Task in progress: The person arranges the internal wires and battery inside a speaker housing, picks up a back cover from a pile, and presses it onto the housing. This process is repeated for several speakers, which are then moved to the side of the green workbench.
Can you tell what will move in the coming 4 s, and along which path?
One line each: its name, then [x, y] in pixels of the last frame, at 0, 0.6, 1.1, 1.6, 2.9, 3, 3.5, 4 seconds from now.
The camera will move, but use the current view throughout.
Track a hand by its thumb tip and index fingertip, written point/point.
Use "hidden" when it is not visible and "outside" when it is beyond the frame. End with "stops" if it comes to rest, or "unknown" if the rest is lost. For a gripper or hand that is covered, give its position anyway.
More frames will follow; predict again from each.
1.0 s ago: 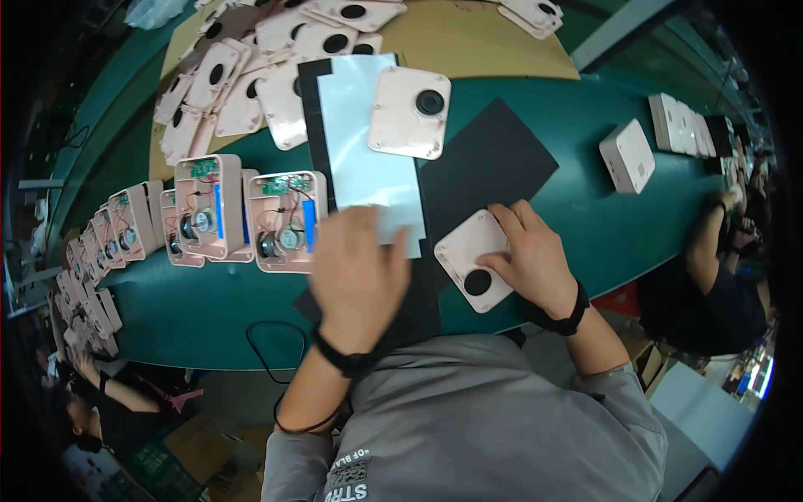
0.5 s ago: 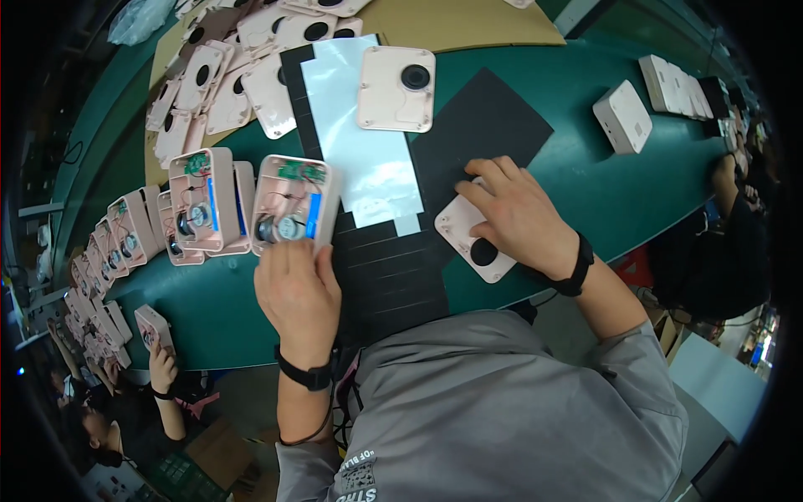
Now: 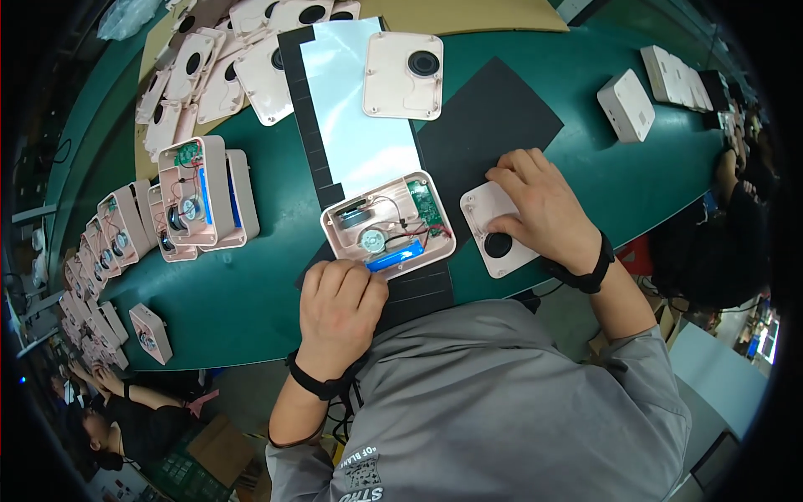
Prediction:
pink back cover with black diaphragm: [504, 226] [507, 246] [500, 165] [516, 159] stops
left hand: [379, 288]/[379, 277] [416, 262]/[346, 191] [419, 267]/[343, 192] [422, 267]/[345, 193] [390, 239]/[367, 206] [388, 241]/[370, 211] [390, 243]/[398, 230] [389, 248]/[402, 236]
right hand: [496, 216]/[502, 189] [492, 234]/[496, 201] [476, 179]/[477, 142] [406, 243]/[401, 226] [439, 233]/[433, 214] [453, 237]/[447, 217] [435, 241]/[433, 230] [430, 244]/[432, 231]

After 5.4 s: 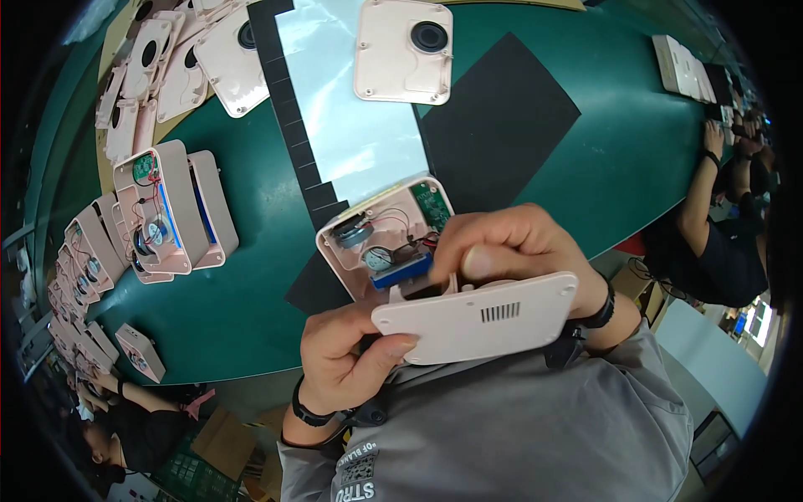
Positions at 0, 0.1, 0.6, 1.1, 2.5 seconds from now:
pink back cover with black diaphragm: [477, 320] [438, 292] [403, 265] [401, 257] [396, 234]
left hand: [412, 343]/[406, 317] [386, 325]/[382, 313] [335, 281]/[339, 290] [335, 263]/[336, 279] [420, 294]/[348, 202]
right hand: [469, 252]/[442, 275] [481, 224]/[457, 245] [452, 206]/[443, 191] [441, 198]/[434, 181] [447, 203]/[444, 189]

